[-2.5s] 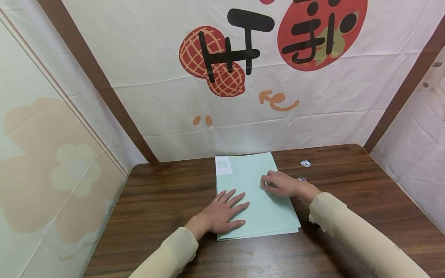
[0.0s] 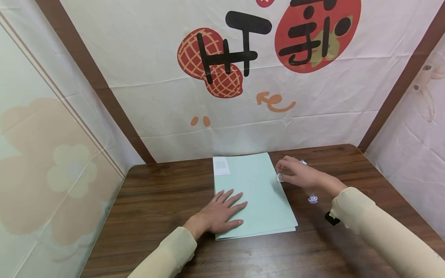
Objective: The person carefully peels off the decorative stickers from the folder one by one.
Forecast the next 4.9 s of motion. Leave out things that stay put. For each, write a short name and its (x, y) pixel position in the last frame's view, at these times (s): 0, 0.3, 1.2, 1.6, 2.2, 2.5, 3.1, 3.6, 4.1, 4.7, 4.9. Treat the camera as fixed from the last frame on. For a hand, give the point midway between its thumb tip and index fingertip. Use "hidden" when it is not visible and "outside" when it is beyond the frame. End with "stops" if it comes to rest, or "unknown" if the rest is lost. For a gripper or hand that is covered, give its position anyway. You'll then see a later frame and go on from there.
white and purple cartoon sticker: (280, 177) (287, 177) (311, 192) (316, 201) (317, 211) (317, 214) (315, 218) stops
right hand: (268, 176) (275, 176) (299, 191) (304, 199) (304, 209) (304, 212) (302, 216) (302, 214) (297, 204) (279, 193) (273, 192)

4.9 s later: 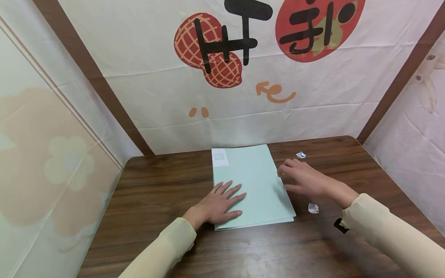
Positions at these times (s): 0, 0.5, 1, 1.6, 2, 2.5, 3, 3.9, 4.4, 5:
right hand: (271, 183) (260, 183) (250, 185) unknown

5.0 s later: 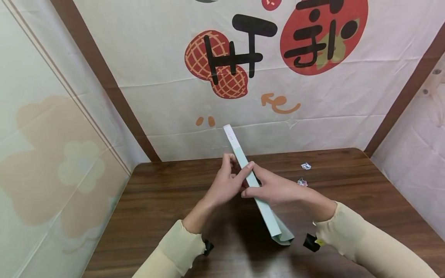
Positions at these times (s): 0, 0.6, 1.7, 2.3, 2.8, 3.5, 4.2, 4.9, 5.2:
mint green folder: (255, 185) (258, 181) (252, 172) (248, 174) (247, 180) (246, 188) (247, 195) stops
left hand: (237, 163) (247, 164) (209, 179) (202, 174) (201, 174) (204, 180) (205, 188) stops
right hand: (232, 182) (249, 157) (258, 151) (264, 158) (264, 171) (263, 180) (264, 187) (266, 188) (266, 191)

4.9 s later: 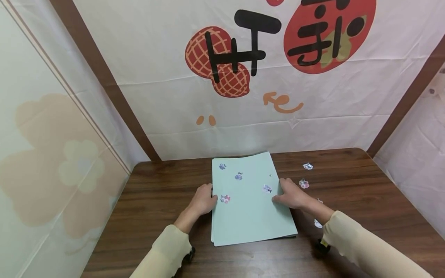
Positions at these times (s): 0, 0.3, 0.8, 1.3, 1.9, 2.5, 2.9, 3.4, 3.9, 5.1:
left hand: (206, 191) (205, 191) (209, 193) (212, 196) (228, 209) (230, 211) (231, 212) unknown
right hand: (267, 189) (267, 192) (267, 192) (266, 191) (267, 191) (267, 190) (263, 181) (250, 174) (234, 169) (216, 168)

